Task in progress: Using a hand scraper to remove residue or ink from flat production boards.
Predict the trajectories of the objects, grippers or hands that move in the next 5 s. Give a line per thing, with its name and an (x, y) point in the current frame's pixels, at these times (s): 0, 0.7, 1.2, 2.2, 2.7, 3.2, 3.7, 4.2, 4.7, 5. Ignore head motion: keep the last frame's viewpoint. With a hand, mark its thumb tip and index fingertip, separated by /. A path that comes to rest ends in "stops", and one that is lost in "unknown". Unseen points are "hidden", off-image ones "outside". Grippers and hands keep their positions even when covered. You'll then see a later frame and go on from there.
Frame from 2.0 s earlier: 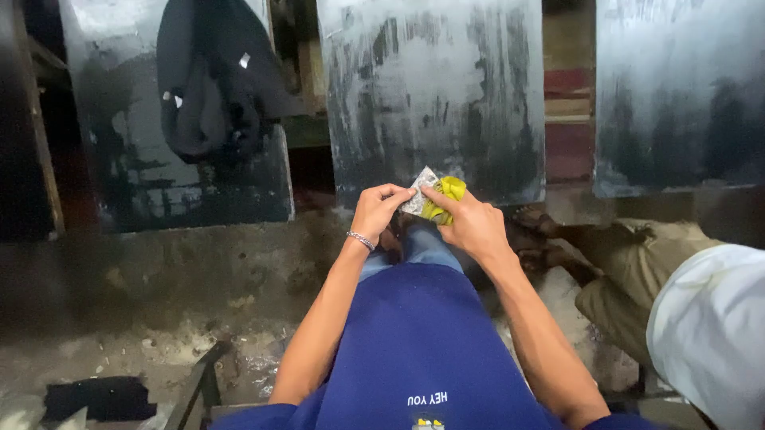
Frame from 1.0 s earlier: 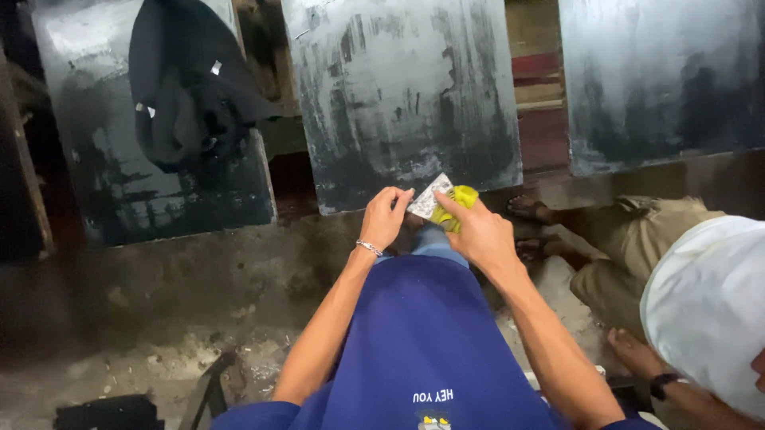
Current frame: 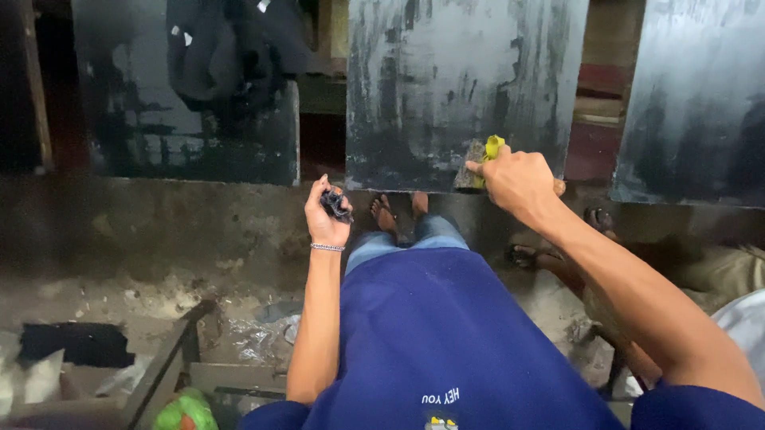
metal scraper with yellow wrapped handle: (483, 165) (344, 175) (450, 190) (531, 136) outside outside (428, 18) (370, 132) (374, 98) outside
large clump of gray residue: (335, 205) (303, 193) (233, 20) (202, 19) stops
left hand: (323, 179)/(326, 191) (301, 186)/(291, 175) outside (230, 30)/(224, 29) (210, 22)/(210, 23) (203, 40)/(201, 38) (282, 22)/(232, 5) (336, 126)/(334, 115) (281, 128)/(292, 135) (276, 121)/(290, 129)
right hand: (497, 176)/(487, 174) (360, 201)/(335, 172) (440, 218)/(448, 171) (524, 160)/(529, 131) outside outside (425, 69)/outside (370, 166)/(358, 126) (369, 128)/(372, 95) outside/(380, 15)

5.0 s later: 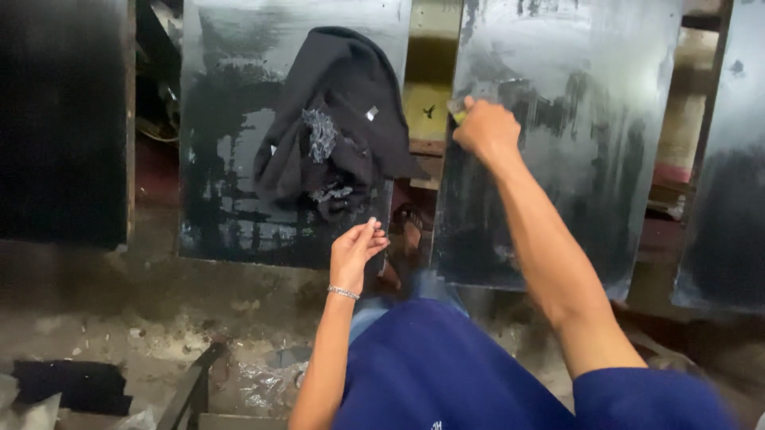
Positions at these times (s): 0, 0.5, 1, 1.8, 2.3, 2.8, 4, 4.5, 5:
metal scraper with yellow wrapped handle: (460, 112) outside (451, 108) (452, 233) (493, 99) outside (531, 194) (527, 81) outside
left hand: (373, 221)/(381, 225) (380, 224)/(387, 223) (379, 144)/(373, 132) (405, 251)/(401, 239) (375, 221)/(386, 227) (387, 215)/(395, 219) (444, 244)/(441, 238) (430, 230)/(428, 223) (426, 213)/(430, 212)
right hand: (457, 114)/(471, 126) outside (462, 149)/(428, 99) (457, 263)/(447, 222) (496, 111)/(500, 106) outside (508, 219)/(523, 182) (534, 72)/(540, 89) outside

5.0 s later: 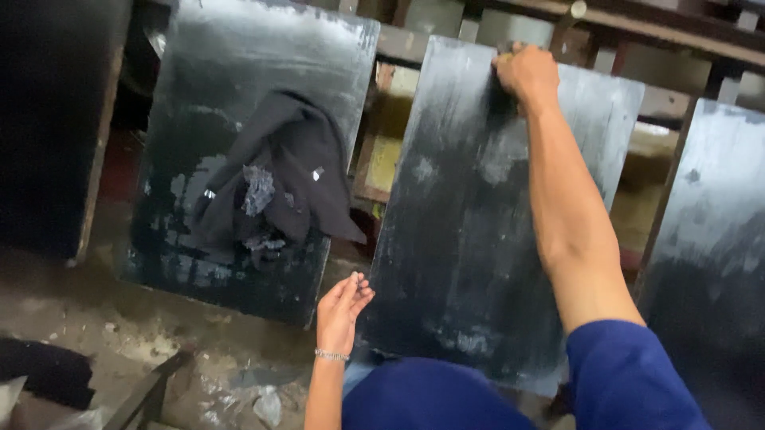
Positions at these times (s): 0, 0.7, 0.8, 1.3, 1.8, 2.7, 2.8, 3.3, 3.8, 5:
metal scraper with yellow wrapped handle: (507, 54) (430, 279) (427, 297) (437, 313) (516, 171) (461, 198) (449, 243) (455, 359) (538, 387) (540, 292)
left hand: (355, 279)/(364, 276) (403, 253)/(405, 246) (399, 274)/(401, 267) (402, 313)/(403, 303) (386, 269)/(392, 272) (390, 221)/(391, 217) (405, 226)/(405, 222) (418, 352)/(417, 345) (404, 378)/(406, 370) (329, 357)/(329, 349)
right hand: (502, 61)/(517, 53) (431, 309)/(416, 273) (428, 325)/(414, 290) (425, 342)/(424, 300) (499, 176)/(515, 180) (455, 227)/(450, 189) (446, 272)/(436, 236) (440, 383)/(445, 349) (514, 394)/(531, 376) (534, 322)/(548, 295)

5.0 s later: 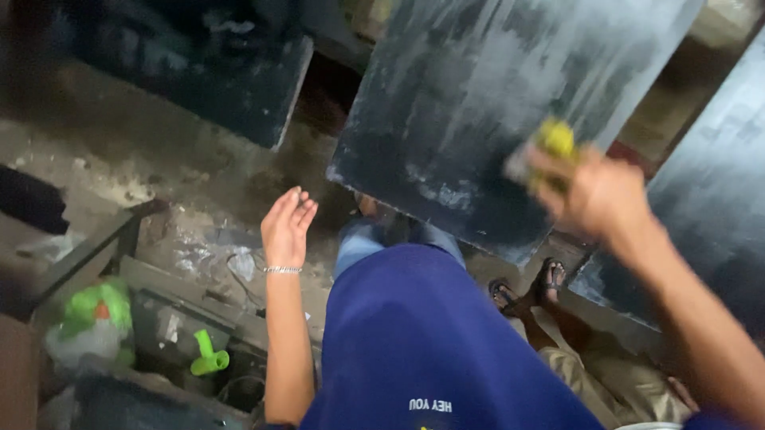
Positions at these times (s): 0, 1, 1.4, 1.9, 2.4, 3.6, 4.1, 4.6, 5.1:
metal scraper with yellow wrapped handle: (544, 155) (339, 138) (410, 189) (344, 151) (302, 208) (551, 83) (398, 5) outside outside
black cloth: (245, 17) (245, 17) (245, 17) (245, 17) (245, 17) (245, 17) (245, 17) outside outside
left hand: (295, 195)/(297, 189) (245, 202)/(252, 194) (238, 168)/(245, 163) (247, 171)/(255, 165) (297, 179)/(304, 173) (289, 126)/(299, 131) outside outside (203, 30)/outside
right hand: (527, 186)/(551, 164) (338, 177)/(335, 153) (404, 222)/(406, 195) (337, 187)/(342, 162) (295, 238)/(296, 205) (523, 88)/(549, 76) (367, 23)/outside (310, 17)/outside (258, 23)/outside

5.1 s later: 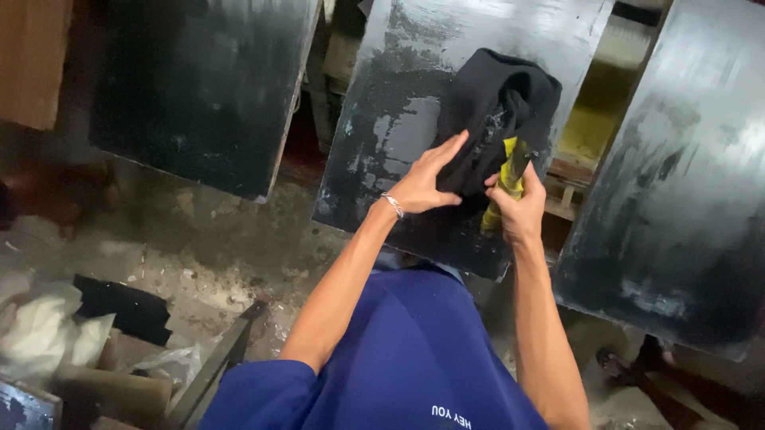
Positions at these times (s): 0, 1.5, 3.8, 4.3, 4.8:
metal scraper with yellow wrapped handle: (512, 171) (520, 194) (491, 272) (449, 269) (456, 232)
black cloth: (502, 119) (216, 85) (230, 59) stops
left hand: (462, 204)/(469, 132) (226, 123)/(197, 102) unknown
right hand: (492, 188)/(517, 146) (497, 203)/(517, 186) (468, 283)/(484, 257) (425, 277)/(445, 255) (431, 239)/(450, 221)

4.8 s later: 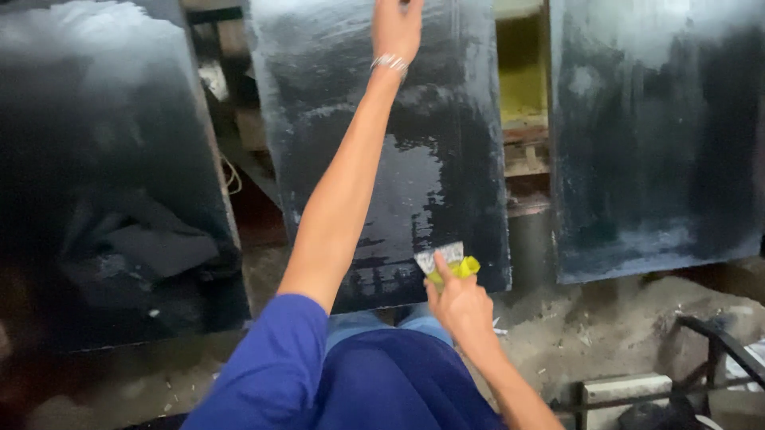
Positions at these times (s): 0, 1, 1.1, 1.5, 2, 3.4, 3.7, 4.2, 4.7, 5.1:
metal scraper with yellow wrapped handle: (447, 266) (423, 26) (422, 3) (347, 46) (259, 231) (294, 172) (409, 298) (400, 243) (374, 113) outside
small clump of dark residue: hidden (412, 22) outside (318, 68) (228, 233) hidden hidden hidden hidden hidden
right hand: (427, 285)/(436, 256) (413, 36)/(430, 17) (417, 10)/outside (345, 88)/(323, 45) (287, 258)/(232, 211) (266, 197)/(277, 140) (395, 324)/(398, 284) (394, 268)/(390, 235) (374, 119)/(387, 113) outside

